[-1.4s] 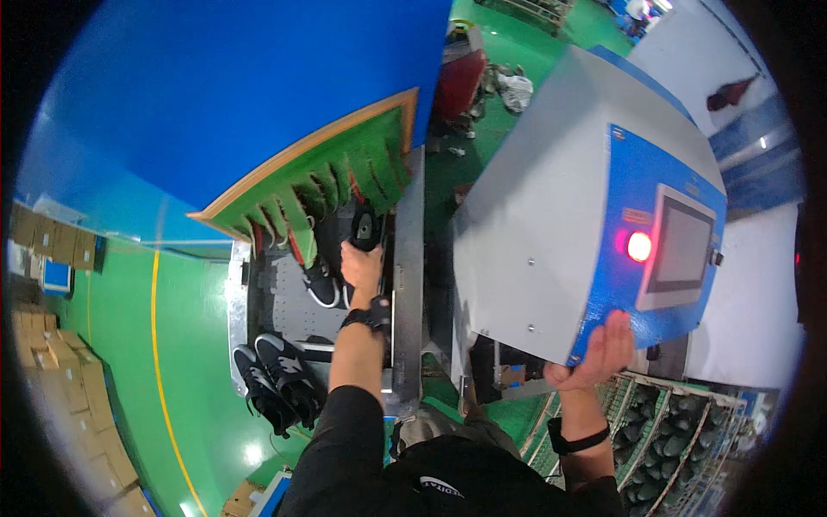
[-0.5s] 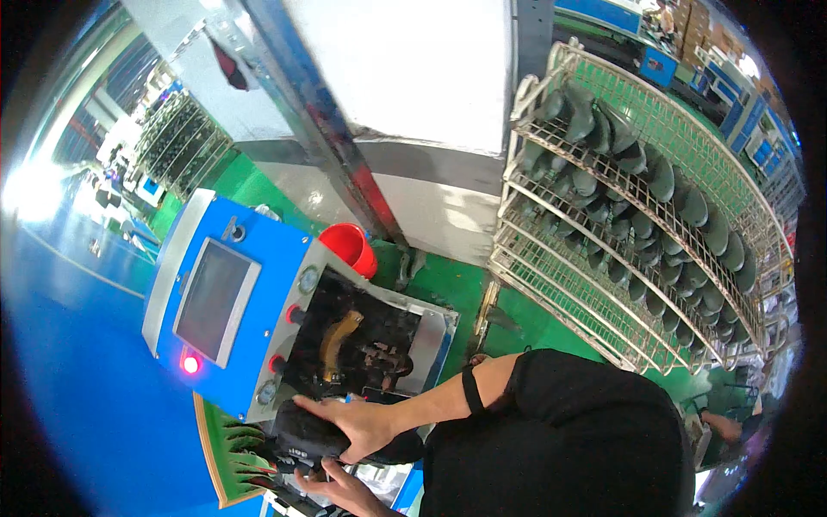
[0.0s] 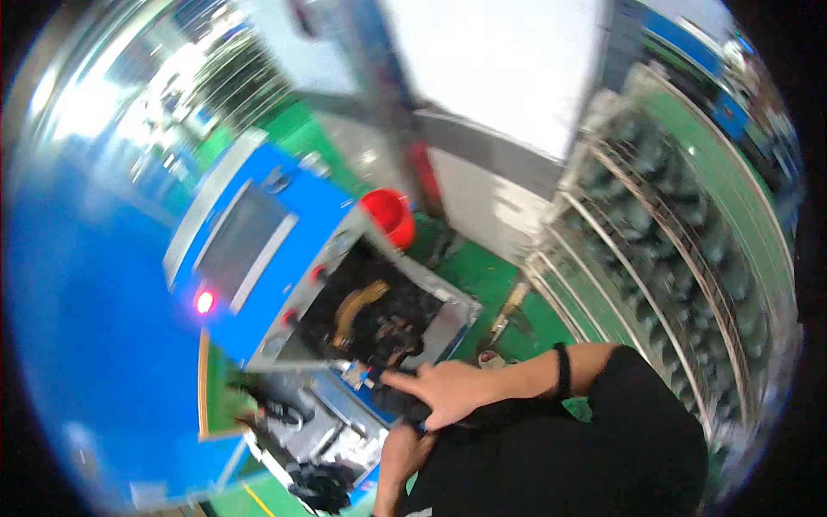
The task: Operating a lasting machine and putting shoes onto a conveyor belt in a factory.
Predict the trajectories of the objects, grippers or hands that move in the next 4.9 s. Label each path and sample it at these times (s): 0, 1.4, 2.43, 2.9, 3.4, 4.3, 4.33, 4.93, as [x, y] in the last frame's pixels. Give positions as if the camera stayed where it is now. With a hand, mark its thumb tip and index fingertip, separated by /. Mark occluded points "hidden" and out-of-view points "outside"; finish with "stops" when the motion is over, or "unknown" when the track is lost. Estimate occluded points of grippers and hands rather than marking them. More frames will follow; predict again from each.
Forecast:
black sneaker with white trim: [403, 402] [406, 340] [458, 424] [418, 417] [482, 381] [326, 457] [329, 457] [335, 461]
green shoe last: hidden hidden [407, 345] [410, 355] [632, 333] hidden hidden hidden
left hand: [431, 429]/[420, 432] [397, 415]/[400, 413] [432, 395]/[440, 424] [392, 415]/[405, 412] [477, 388]/[458, 382] [352, 479]/[344, 479] [354, 474]/[348, 476] [282, 414]/[271, 424]
right hand: [433, 423]/[386, 373] [372, 334]/[358, 295] [464, 439]/[432, 405] [443, 380]/[436, 351] [631, 350]/[621, 341] [404, 328]/[402, 326] [377, 328]/[373, 326] [265, 351]/[251, 323]

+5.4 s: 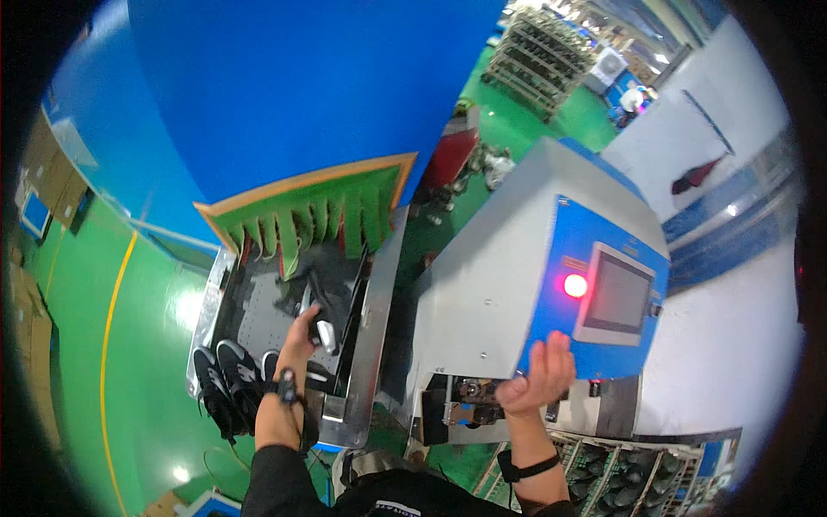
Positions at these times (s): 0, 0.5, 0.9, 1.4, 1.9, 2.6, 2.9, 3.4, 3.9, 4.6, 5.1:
black sneaker with white trim: [326, 304] [432, 433] [498, 478] [531, 476] [513, 429] [514, 418] [509, 464] [437, 479] [474, 488] [464, 479] [320, 403]
green shoe last: hidden [404, 404] [462, 468] [509, 445] [510, 433] [511, 415] [511, 408] [492, 426] outside hidden hidden
left hand: [314, 306]/[320, 307] [432, 507]/[419, 454] [485, 515]/[475, 472] [493, 508]/[482, 513] [449, 433]/[452, 440] [455, 441]/[456, 447] [477, 450]/[472, 467] [448, 464]/[444, 467] [485, 484]/[472, 473] [443, 505]/[437, 483] [322, 449]/[311, 441]
right hand: [523, 379]/[539, 342] [470, 474]/[476, 412] [519, 482]/[497, 460] [543, 466]/[547, 439] [507, 420]/[537, 382] [506, 412]/[545, 391] [491, 486]/[524, 468] [498, 457]/[497, 435] outside outside [489, 447]/[486, 447]

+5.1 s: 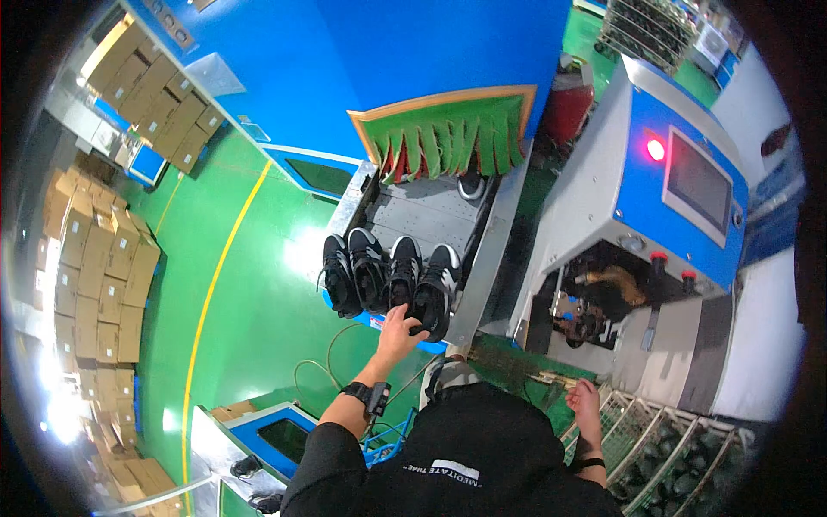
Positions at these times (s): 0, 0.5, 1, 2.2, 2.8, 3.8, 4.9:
black sneaker with white trim: [403, 274] [406, 298] [323, 473] hidden hidden hidden hidden
black sneaker with white trim: [437, 292] [438, 304] [348, 462] hidden hidden hidden hidden
black sneaker with white trim: [472, 186] [472, 186] [472, 186] [472, 186] [461, 201] [605, 332] [622, 346]
left hand: [427, 336]/[419, 326] [436, 348]/[424, 339] [360, 495]/[346, 493] [470, 242]/[465, 232] [468, 203]/[447, 193] [577, 338]/[566, 324] [542, 361]/[534, 362]
right hand: [580, 382]/[577, 382] [550, 393]/[553, 392] [560, 385]/[562, 382] [611, 202]/[632, 176] [613, 216]/[636, 190] [593, 372]/[641, 309] [615, 334]/[638, 298]

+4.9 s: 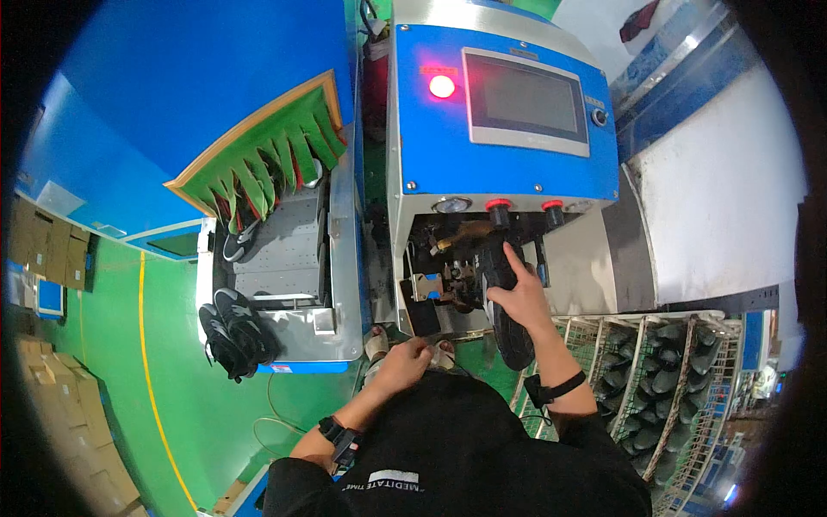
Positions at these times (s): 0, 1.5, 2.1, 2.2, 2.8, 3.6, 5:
black sneaker with white trim: [505, 304] [475, 411] [484, 404] [505, 415] [549, 434] [327, 349] [288, 329]
black sneaker with white trim: [240, 240] [240, 240] [240, 240] [240, 240] [240, 240] [240, 240] [265, 222]
green shoe last: hidden [484, 310] [522, 381] [537, 408] [555, 483] hidden hidden
left hand: [430, 348]/[426, 349] [457, 371]/[460, 394] [461, 395]/[455, 391] [480, 404]/[474, 400] [538, 425]/[532, 411] [293, 368]/[300, 351] [275, 233]/[253, 225]
right hand: [494, 293]/[508, 244] [502, 382]/[521, 363] [540, 408]/[532, 394] [542, 438]/[531, 434] [546, 494]/[551, 485] [526, 358]/[522, 362] [414, 198]/[418, 167]

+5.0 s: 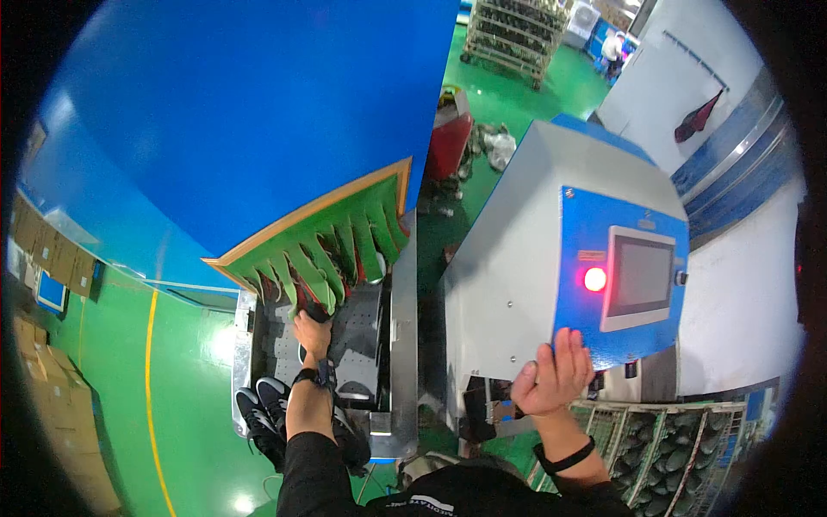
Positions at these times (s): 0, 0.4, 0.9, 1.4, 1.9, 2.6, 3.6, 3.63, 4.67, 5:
black sneaker with white trim: [314, 308] [364, 336] [554, 442] [590, 460] [561, 421] [559, 409] [495, 485] [495, 484] [558, 499] [475, 495]
green shoe last: hidden hidden [514, 426] [554, 428] hidden hidden [549, 429] [553, 434] hidden hidden
left hand: [325, 321]/[301, 309] [352, 345]/[341, 334] [536, 485]/[522, 433] [559, 506]/[538, 511] [502, 436]/[499, 448] [498, 431]/[498, 441] [487, 467]/[490, 468] [486, 466]/[489, 465] [552, 498]/[541, 492] [444, 510]/[437, 492]
right hand: [534, 366]/[545, 340] [528, 358]/[536, 335] [558, 448]/[553, 399] [587, 446]/[576, 422] [553, 417]/[580, 373] [546, 405]/[583, 378] [548, 456]/[545, 436] [553, 462]/[552, 441] outside [548, 498]/[546, 503]

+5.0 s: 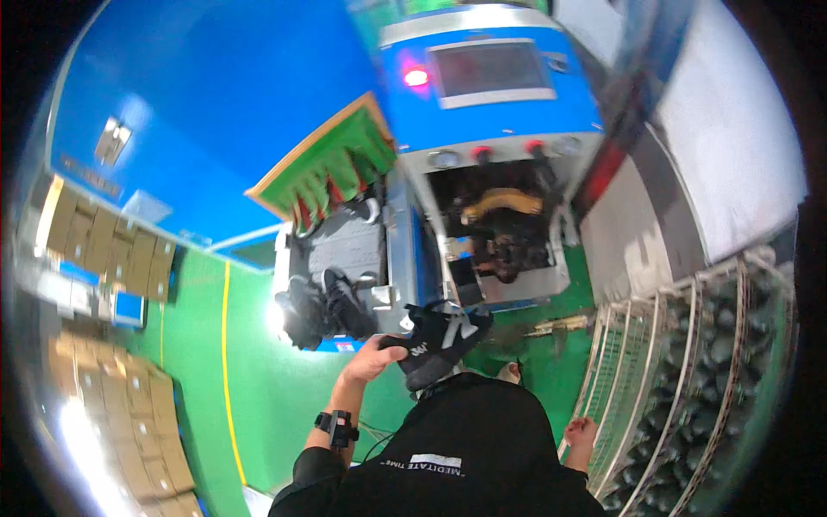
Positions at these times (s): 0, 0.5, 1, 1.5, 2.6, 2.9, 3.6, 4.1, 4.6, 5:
black sneaker with white trim: [346, 304] [340, 296] [348, 403] outside hidden hidden hidden hidden hidden hidden
black sneaker with white trim: [439, 341] [365, 290] [370, 393] outside hidden hidden hidden hidden hidden hidden
black sneaker with white trim: [364, 208] [364, 208] [364, 208] [364, 208] [372, 215] [364, 219] [380, 251] [477, 243] [532, 323] [538, 290]
left hand: [405, 352]/[408, 341] [376, 331]/[370, 326] [381, 426]/[370, 421] outside [367, 204]/[351, 216] [358, 213]/[353, 217] [374, 298]/[381, 276] [443, 256]/[453, 251] [505, 335]/[492, 332] [481, 299]/[475, 303]
right hand: [588, 416]/[584, 422] [539, 339]/[544, 334] [507, 312]/[508, 308] [507, 303]/[507, 298] [414, 167]/[415, 144] [412, 166]/[413, 145] [375, 272]/[415, 200] [474, 293]/[519, 203] [526, 328]/[535, 270] [546, 285]/[559, 245]

